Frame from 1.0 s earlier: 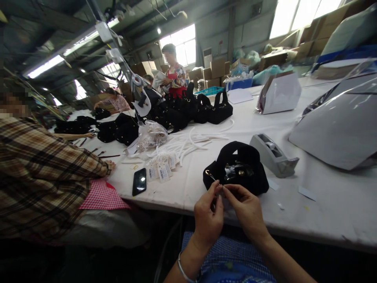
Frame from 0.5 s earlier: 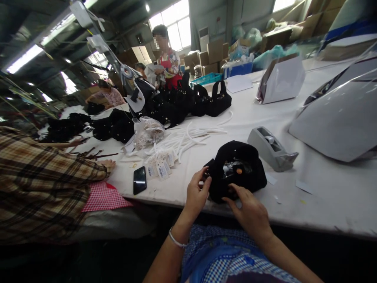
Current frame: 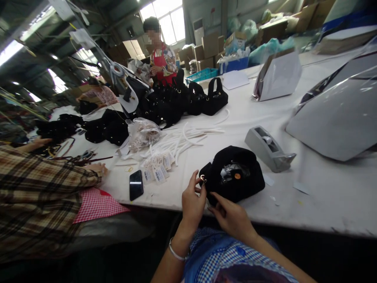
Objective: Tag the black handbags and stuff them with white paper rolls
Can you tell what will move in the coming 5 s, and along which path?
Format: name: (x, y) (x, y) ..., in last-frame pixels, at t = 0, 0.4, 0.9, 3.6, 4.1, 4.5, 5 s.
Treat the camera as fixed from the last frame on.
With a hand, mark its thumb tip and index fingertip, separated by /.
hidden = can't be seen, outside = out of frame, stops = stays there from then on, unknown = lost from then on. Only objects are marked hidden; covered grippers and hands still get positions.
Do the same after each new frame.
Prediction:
white hang tag with string: (199, 183) (210, 199) (226, 195) hidden hidden hidden hidden
left hand: (205, 185)/(198, 171) (207, 189)/(206, 181) (211, 190)/(212, 183) (221, 171)/(220, 167) (226, 179)/(224, 162) (222, 170)/(224, 165) (221, 171)/(225, 170)
right hand: (213, 208)/(211, 195) (212, 210)/(208, 209) (226, 198)/(217, 191) (235, 186)/(222, 181) unknown

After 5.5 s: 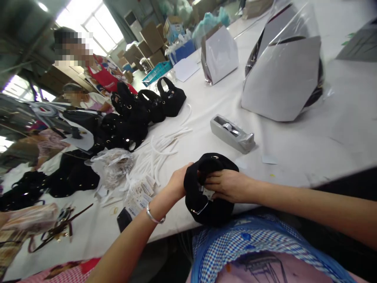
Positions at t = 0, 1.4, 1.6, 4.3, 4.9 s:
black handbag with gold rings: (210, 190) (214, 193) (214, 191) (222, 186) (225, 189)
left hand: (199, 182)/(200, 175) (212, 199)/(210, 194) (216, 197)/(215, 190) (206, 189)/(201, 179) (205, 195)/(205, 182)
right hand: (211, 197)/(204, 190) (213, 192)/(206, 195) (227, 195)/(217, 188) (221, 190)/(221, 186) (223, 192)/(227, 186)

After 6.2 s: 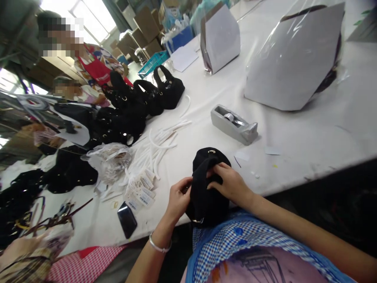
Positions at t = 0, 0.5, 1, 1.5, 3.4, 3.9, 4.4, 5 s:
black handbag with gold rings: (207, 187) (211, 190) (212, 178) (205, 164) (208, 148) (208, 148) (208, 148) (205, 165)
white paper roll: hidden hidden hidden hidden (161, 125) (171, 149) (158, 146) (331, 133)
left hand: (197, 184)/(197, 178) (196, 172)/(186, 157) (191, 168)/(186, 155) (189, 156)/(186, 147) (150, 115)/(156, 117) (148, 122)/(147, 122) (130, 106)/(136, 108) (195, 149)/(193, 129)
right hand: (211, 181)/(208, 176) (211, 171)/(213, 166) (204, 162)/(201, 145) (197, 148)/(197, 137) unknown

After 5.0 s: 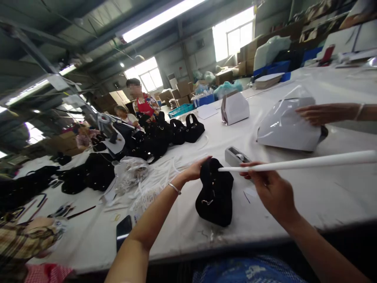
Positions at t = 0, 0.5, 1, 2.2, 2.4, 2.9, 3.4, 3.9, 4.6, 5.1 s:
white paper roll: (295, 164) (256, 177) (236, 183) (243, 166) (249, 177) (238, 162) (227, 194) (224, 174) (221, 175) hidden
left hand: (213, 171)/(213, 157) (217, 169)/(221, 165) (218, 171)/(221, 165) (221, 177)/(217, 168) (220, 177)/(220, 175) (218, 172)/(218, 171) (219, 176)/(221, 171) (220, 171)/(223, 173) (217, 210)/(215, 182) (220, 208)/(215, 189)
right hand: (249, 169)/(247, 164) (232, 175)/(228, 170) (226, 182)/(219, 175) (222, 181)/(221, 180) (224, 180)/(224, 181) (224, 178)/(222, 178) (226, 182)/(223, 189) (219, 180)/(216, 182) (219, 184)/(213, 182) (226, 193)/(215, 194)

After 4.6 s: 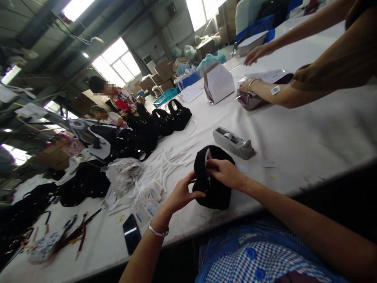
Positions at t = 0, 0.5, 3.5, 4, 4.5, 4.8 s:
black handbag with gold rings: (213, 179) (213, 179) (211, 110) stops
black handbag with gold rings: (180, 117) (180, 117) (174, 120) (202, 189) (206, 204) (208, 203)
left hand: (207, 197)/(202, 169) (210, 193)/(204, 175) (183, 164)/(187, 164) (168, 183)/(171, 175) (191, 197)/(190, 190) (186, 191)/(188, 186)
right hand: (206, 170)/(201, 169) (215, 177)/(205, 180) (162, 90)/(161, 92) (160, 156)/(163, 156) (194, 182)/(196, 185) (215, 194)/(203, 191)

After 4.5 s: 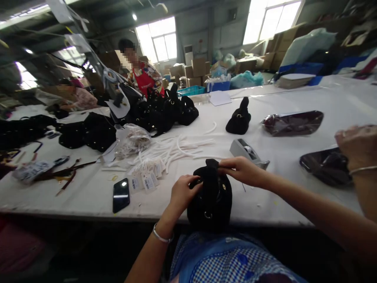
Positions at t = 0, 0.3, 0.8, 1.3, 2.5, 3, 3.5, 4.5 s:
black handbag with gold rings: (209, 198) (212, 199) (215, 191) (212, 193) (216, 189) stops
white hang tag with string: hidden hidden hidden hidden (149, 182) (149, 181) (145, 161) (220, 205)
left hand: (201, 185)/(202, 179) (198, 177)/(199, 175) (208, 172)/(209, 169) (213, 177)/(212, 176) (143, 167)/(142, 170) (144, 168)/(143, 169) (138, 157)/(137, 159) (191, 194)/(189, 187)
right hand: (219, 171)/(216, 175) (227, 192)/(216, 184) (224, 195)/(220, 190) (220, 187)/(217, 185) unknown

